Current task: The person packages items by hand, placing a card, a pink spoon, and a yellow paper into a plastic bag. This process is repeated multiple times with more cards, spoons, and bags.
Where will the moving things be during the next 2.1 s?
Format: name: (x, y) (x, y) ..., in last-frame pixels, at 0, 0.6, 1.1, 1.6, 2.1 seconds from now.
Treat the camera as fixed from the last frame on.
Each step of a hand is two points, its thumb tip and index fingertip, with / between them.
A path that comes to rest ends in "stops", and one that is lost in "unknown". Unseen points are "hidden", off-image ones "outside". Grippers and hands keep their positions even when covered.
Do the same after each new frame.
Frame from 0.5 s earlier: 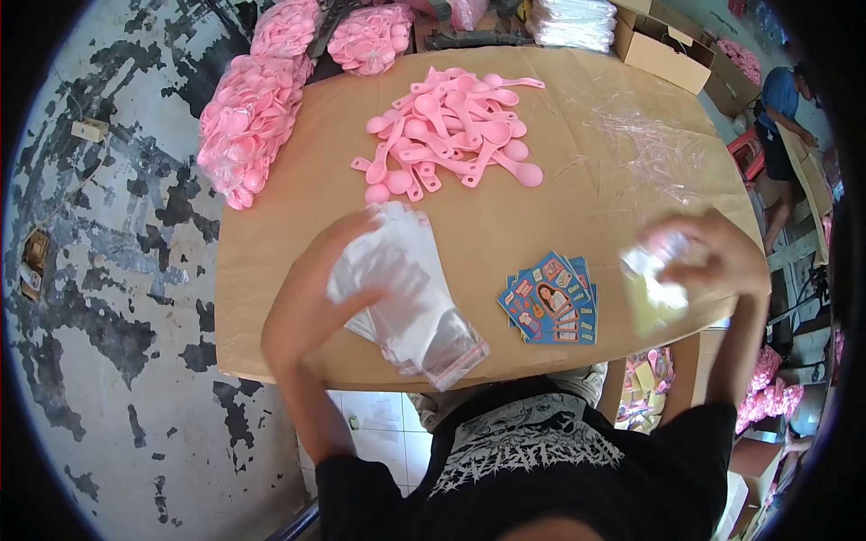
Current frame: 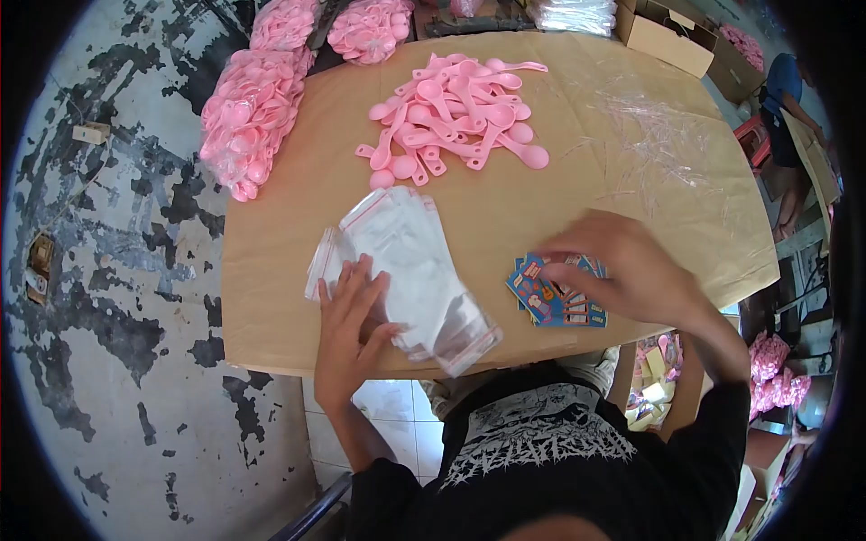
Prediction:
clear plastic bag: hidden (469, 265) (397, 255) (432, 256) (475, 258)
blue printed card: (570, 292) (570, 292) (570, 292) (535, 222) (517, 268)
left hand: (396, 325)/(385, 278) (403, 332)/(409, 316) (415, 264)/(436, 223) (423, 261)/(414, 230) (472, 261)/(471, 227)
right hand: (556, 278)/(551, 253) (459, 230)/(457, 228) (522, 262)/(501, 228) (546, 231)/(540, 230) (534, 272)/(521, 266)

